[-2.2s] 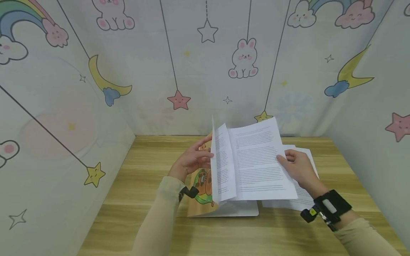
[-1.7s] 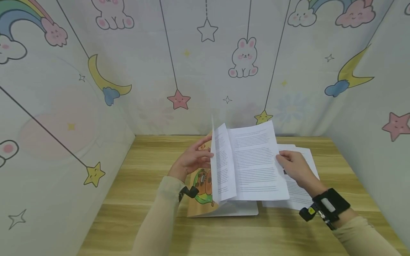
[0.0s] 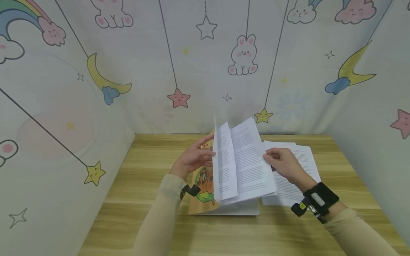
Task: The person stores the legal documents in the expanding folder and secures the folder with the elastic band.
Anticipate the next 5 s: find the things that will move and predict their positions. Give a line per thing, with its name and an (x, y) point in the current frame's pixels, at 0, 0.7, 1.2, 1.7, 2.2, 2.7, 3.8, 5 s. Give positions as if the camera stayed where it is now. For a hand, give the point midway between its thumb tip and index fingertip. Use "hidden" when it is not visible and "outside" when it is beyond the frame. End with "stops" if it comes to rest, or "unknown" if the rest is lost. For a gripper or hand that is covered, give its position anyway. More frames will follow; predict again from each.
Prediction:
right hand: (259, 154) (251, 156) (246, 158) (243, 159) (240, 159) (237, 161) (261, 160) (303, 173)

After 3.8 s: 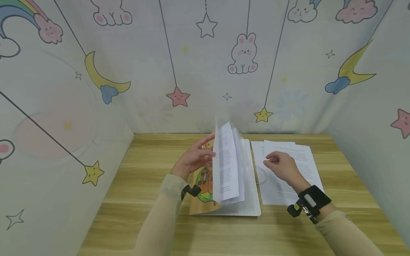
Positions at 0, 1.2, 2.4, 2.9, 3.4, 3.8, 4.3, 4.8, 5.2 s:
stack of printed white documents: (293, 174) (293, 174) (293, 172) (293, 172) (294, 171) (295, 170) (295, 174) (296, 167) (297, 164)
right hand: (260, 160) (303, 173) (301, 178) (300, 178) (303, 176) (306, 174) (310, 172) (314, 169) (316, 167)

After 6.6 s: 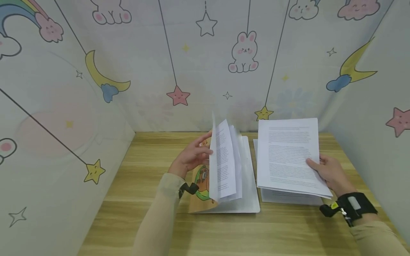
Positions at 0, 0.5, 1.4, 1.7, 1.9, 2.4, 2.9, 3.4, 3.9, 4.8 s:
stack of printed white documents: (289, 155) (283, 155) (274, 159) (275, 157) (274, 158) (267, 164) (261, 164) (256, 166) (250, 168) (249, 167)
right hand: (304, 156) (295, 155) (286, 157) (287, 156) (286, 156) (279, 157) (275, 157) (273, 165) (266, 163) (255, 162)

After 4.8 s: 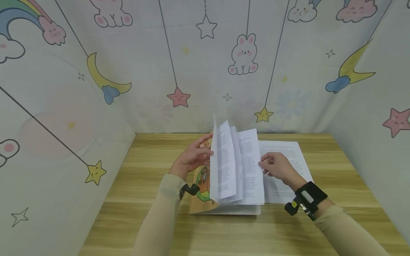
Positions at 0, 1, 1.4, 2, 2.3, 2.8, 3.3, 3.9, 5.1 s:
right hand: (255, 162) (245, 160) (242, 160) (241, 161) (246, 158) (274, 160) (296, 171) stops

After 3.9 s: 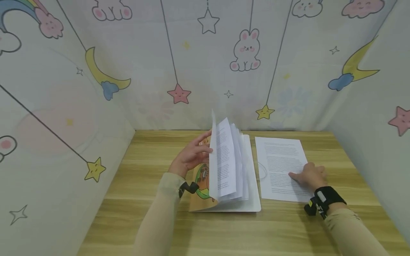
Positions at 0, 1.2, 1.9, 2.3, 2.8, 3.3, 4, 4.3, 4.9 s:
stack of printed white documents: (284, 168) (285, 167) (285, 168) (288, 169) (291, 166) (297, 159) (298, 151) (288, 155) (279, 159)
right hand: (295, 172) (295, 171) (300, 168) (306, 168) (309, 167) (316, 163) (314, 155) (304, 157) (296, 160)

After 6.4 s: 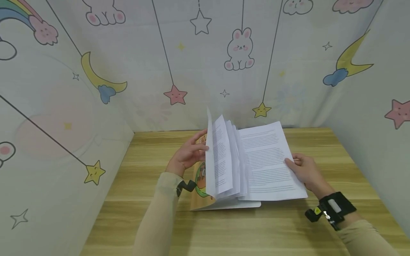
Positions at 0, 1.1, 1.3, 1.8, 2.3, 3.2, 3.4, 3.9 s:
stack of printed white documents: (265, 163) (257, 162) (255, 164) (261, 161) (264, 157) (256, 159) (253, 159) (249, 161)
right hand: (281, 158) (274, 158) (272, 158) (279, 154) (282, 152) (272, 154) (270, 156) (262, 158)

